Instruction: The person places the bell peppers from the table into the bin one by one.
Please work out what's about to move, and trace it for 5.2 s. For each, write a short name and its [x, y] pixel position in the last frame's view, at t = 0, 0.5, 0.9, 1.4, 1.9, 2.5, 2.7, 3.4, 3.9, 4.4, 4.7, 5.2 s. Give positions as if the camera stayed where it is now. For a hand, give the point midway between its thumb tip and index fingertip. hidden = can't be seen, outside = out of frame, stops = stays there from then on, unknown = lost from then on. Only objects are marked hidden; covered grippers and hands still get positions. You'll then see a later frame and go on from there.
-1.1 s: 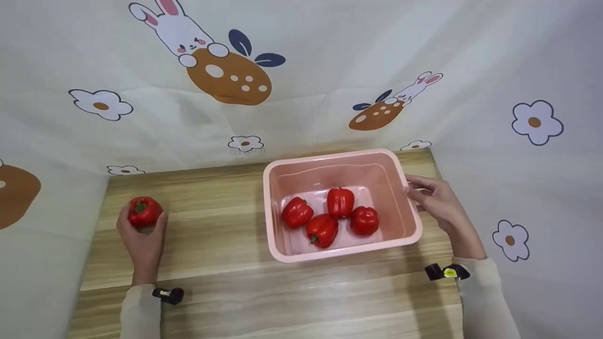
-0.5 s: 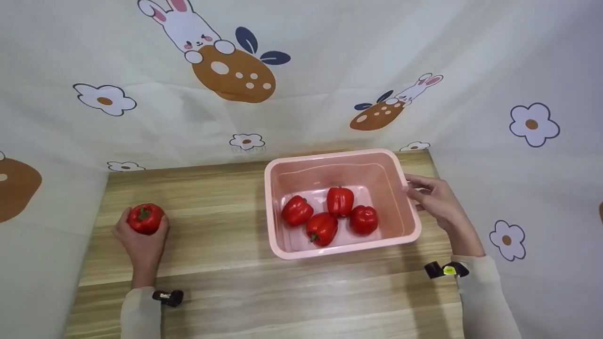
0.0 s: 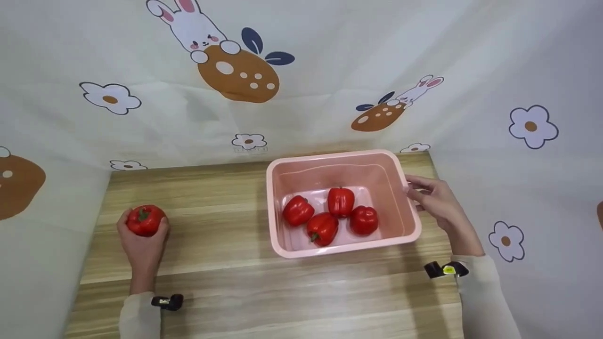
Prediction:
red bell pepper: [145, 220] [145, 224] [153, 225] [160, 220] [182, 215] [188, 206] [196, 200] [228, 186] [245, 183] [264, 180] [272, 178] [290, 176]
left hand: [143, 216] [143, 218] [152, 220] [160, 215] [182, 211] [190, 202] [198, 196] [232, 184] [251, 181] [270, 180] [277, 177] [296, 177]

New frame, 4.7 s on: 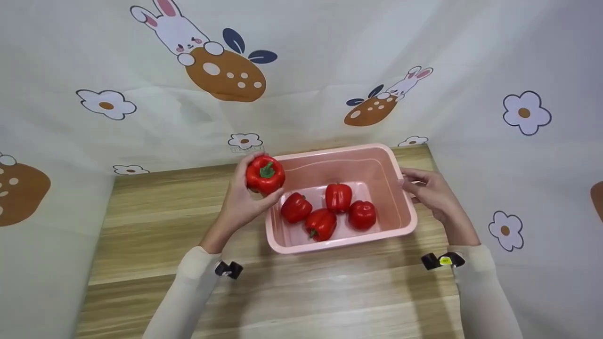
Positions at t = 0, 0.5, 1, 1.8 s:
red bell pepper: [265, 175] [283, 172] [294, 174] hidden
left hand: [270, 174] [288, 173] [300, 176] unknown

